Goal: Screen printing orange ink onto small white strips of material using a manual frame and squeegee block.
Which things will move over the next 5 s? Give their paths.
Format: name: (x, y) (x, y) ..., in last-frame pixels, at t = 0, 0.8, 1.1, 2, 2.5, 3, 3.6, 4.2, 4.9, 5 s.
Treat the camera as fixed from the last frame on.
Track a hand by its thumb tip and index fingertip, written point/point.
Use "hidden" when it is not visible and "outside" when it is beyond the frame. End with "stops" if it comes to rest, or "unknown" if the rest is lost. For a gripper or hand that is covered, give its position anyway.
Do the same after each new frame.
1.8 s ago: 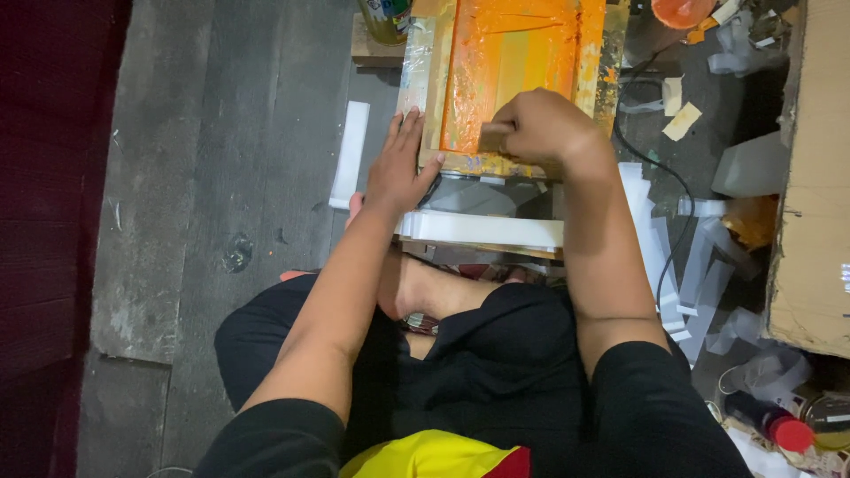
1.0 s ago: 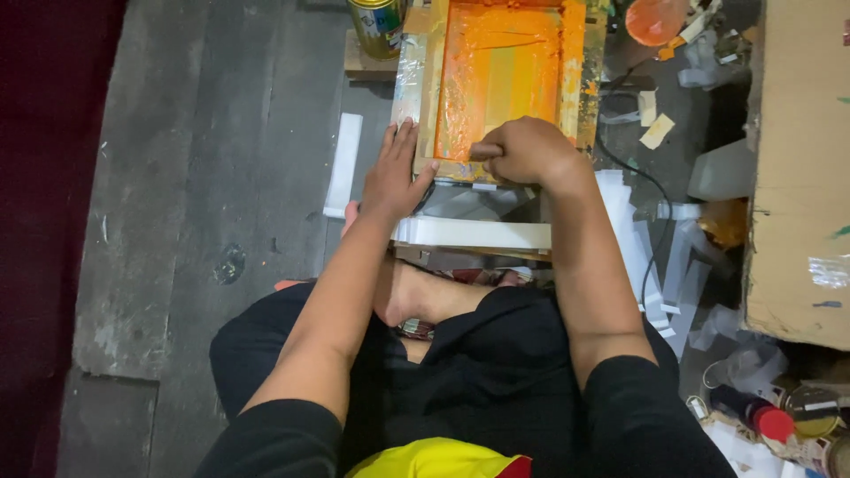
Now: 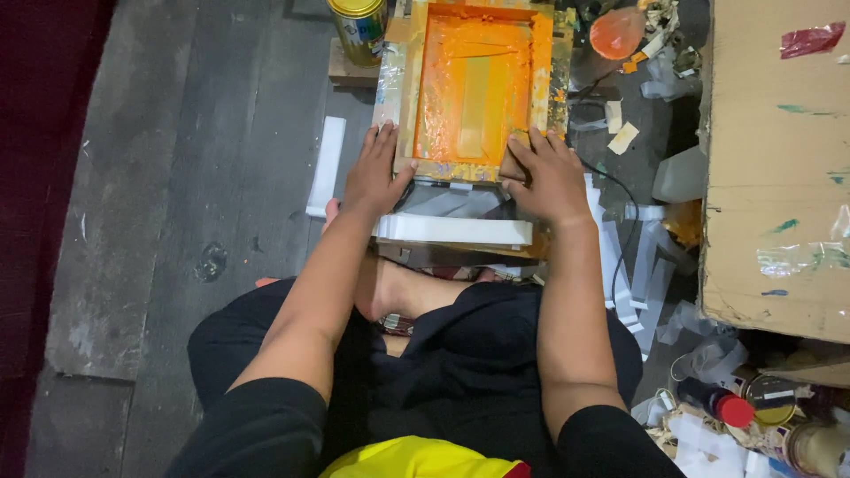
wooden squeegee block: (519, 159) (516, 158) (517, 157) (549, 109) (550, 101) (549, 110) (551, 113) (535, 130) (526, 152) (526, 152)
wooden printing screen with orange ink: (477, 88) (478, 85) (478, 85) (481, 61) (478, 56) (482, 60) (483, 60) (478, 70) (473, 91) (473, 91)
translucent white strip: hidden hidden hidden (466, 168) (474, 162) (465, 167) (451, 168) (426, 239) (402, 299) (416, 305)
left hand: (416, 161)/(396, 128) (429, 178)/(397, 128) (433, 189)/(396, 129) (423, 182)/(396, 129) (470, 180)/(468, 142) (446, 190)/(448, 152) (429, 190)/(416, 161) (400, 268)/(401, 247) (409, 309)/(405, 292) (412, 316)/(410, 299)
right hand: (509, 186)/(509, 142) (503, 185)/(504, 137) (503, 186)/(503, 137) (510, 141)/(531, 111) (505, 132)/(553, 91) (503, 140)/(554, 92) (510, 145)/(555, 95) (504, 162)/(532, 101) (440, 263)/(424, 259) (416, 278)/(409, 272)

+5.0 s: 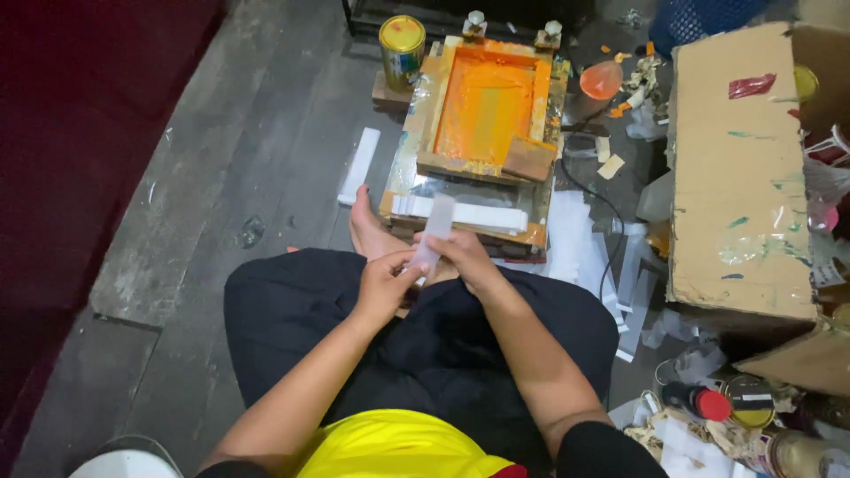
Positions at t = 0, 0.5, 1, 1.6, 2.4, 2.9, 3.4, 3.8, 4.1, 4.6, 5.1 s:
translucent white strip: (433, 236) (433, 249) (406, 245) (404, 236) (487, 197) (508, 180) (506, 186) (515, 200) (530, 214) (504, 203) (444, 191)
left hand: (423, 273)/(422, 258) (404, 283)/(402, 269) (362, 255)/(355, 246) (420, 231)/(355, 194) (408, 199)/(406, 207) (413, 193)/(417, 183) (416, 201)/(412, 183) (432, 208)/(421, 197) (450, 226)/(427, 217) (427, 204)/(403, 203) (375, 182)/(346, 179)
right hand: (430, 238)/(423, 239) (476, 199)/(468, 197) (465, 222)/(463, 213) (459, 223)/(459, 211) (538, 200)/(542, 194) (556, 186)/(560, 184) (548, 184)/(564, 167) (507, 198)/(496, 175) (460, 220)/(450, 205) (487, 200)/(476, 191) (496, 193)/(490, 183)

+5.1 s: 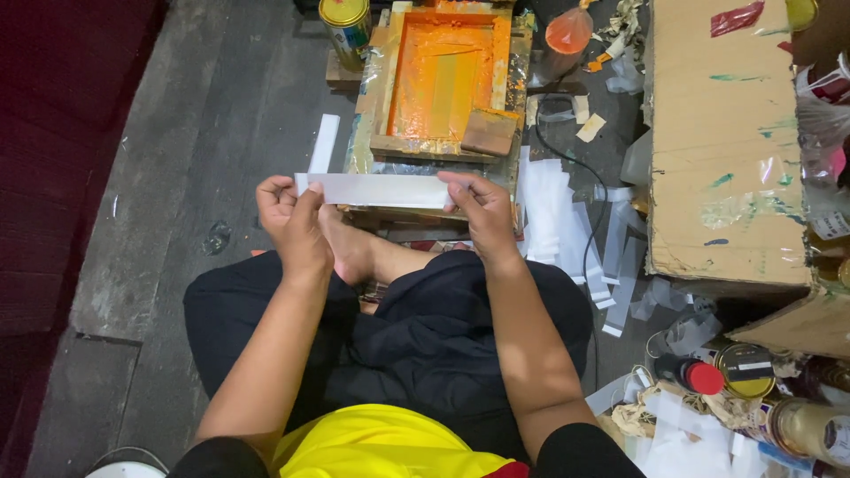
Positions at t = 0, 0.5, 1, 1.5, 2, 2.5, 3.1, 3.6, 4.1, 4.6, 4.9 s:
translucent white strip: (376, 190) (358, 213) (382, 200) (367, 210) (338, 184) (318, 129) (332, 150) (335, 156) (340, 159) stops
left hand: (317, 182)/(284, 180) (380, 206)/(338, 170) (372, 197)/(316, 177) (324, 223)/(321, 211) (300, 197)/(303, 194) (309, 180)/(309, 173) (316, 189)/(321, 184) (322, 197)/(326, 188) (326, 200)/(329, 185) (348, 213)/(360, 193) (350, 212)/(359, 192)
right hand: (450, 184)/(444, 173) (438, 196)/(440, 191) (456, 183)/(464, 180) (430, 201)/(432, 196) (382, 174)/(379, 164) (331, 88)/(324, 81) (350, 115)/(345, 115) (357, 122)/(349, 118) (361, 129)/(351, 117) (359, 138)/(344, 121) (358, 142)/(340, 124)

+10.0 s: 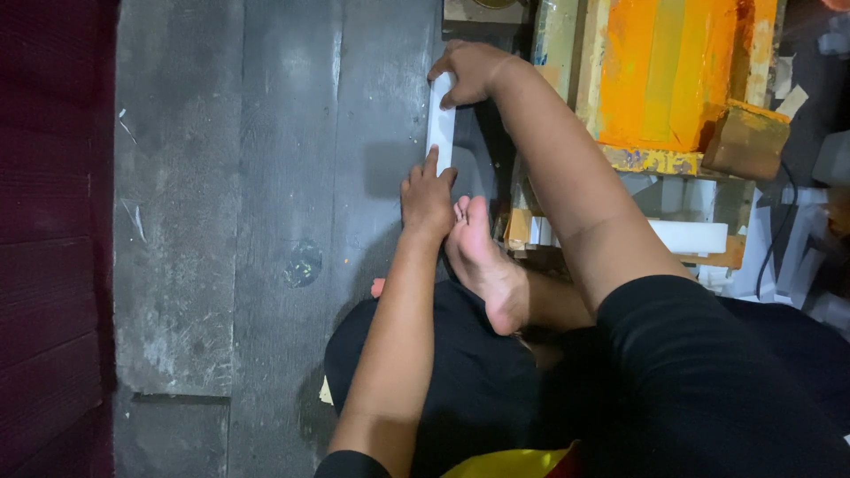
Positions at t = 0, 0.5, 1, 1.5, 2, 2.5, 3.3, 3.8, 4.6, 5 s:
left hand: (449, 198)/(452, 174) (451, 197)/(451, 172) (448, 198)/(452, 170) (450, 197)/(452, 160) (439, 189)/(436, 125) (492, 195)/(478, 176) (545, 261)/(561, 214) (535, 239)/(539, 188) (537, 230)/(537, 193) (531, 228)/(533, 186)
right hand: (451, 107)/(434, 77) (452, 107)/(434, 78) (452, 106)/(433, 75) (450, 104)/(430, 68) (444, 64)/(434, 41) (616, 255)/(614, 224) (615, 237)/(623, 189) (607, 237)/(610, 189) (616, 229)/(613, 201) (618, 227)/(616, 203)

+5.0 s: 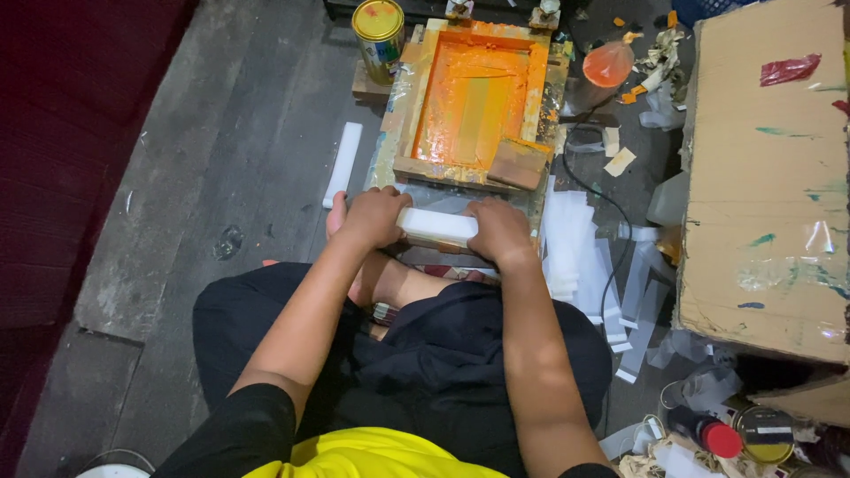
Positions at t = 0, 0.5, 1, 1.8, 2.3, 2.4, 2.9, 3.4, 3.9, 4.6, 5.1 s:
translucent white strip: (436, 223) (436, 223) (436, 223) (436, 223) (433, 218) (434, 216) (439, 212) (443, 206) (454, 238) (460, 240) (392, 219)
left hand: (402, 235)/(406, 204) (400, 231)/(404, 205) (399, 230)/(402, 203) (393, 229)/(400, 205) (398, 230)/(400, 202) (398, 229)/(400, 201) (394, 215)/(398, 191) (378, 220)/(377, 203) (380, 243)/(377, 231) (395, 252)/(387, 235) (336, 227)/(326, 209)
right hand: (471, 239)/(468, 220) (471, 239)/(468, 217) (470, 240)/(469, 214) (472, 238)/(469, 215) (470, 237)/(471, 212) (470, 236)/(471, 211) (471, 232)/(469, 202) (478, 214)/(489, 170) (442, 258)/(438, 218) (435, 240)/(419, 228) (480, 222)/(463, 214)

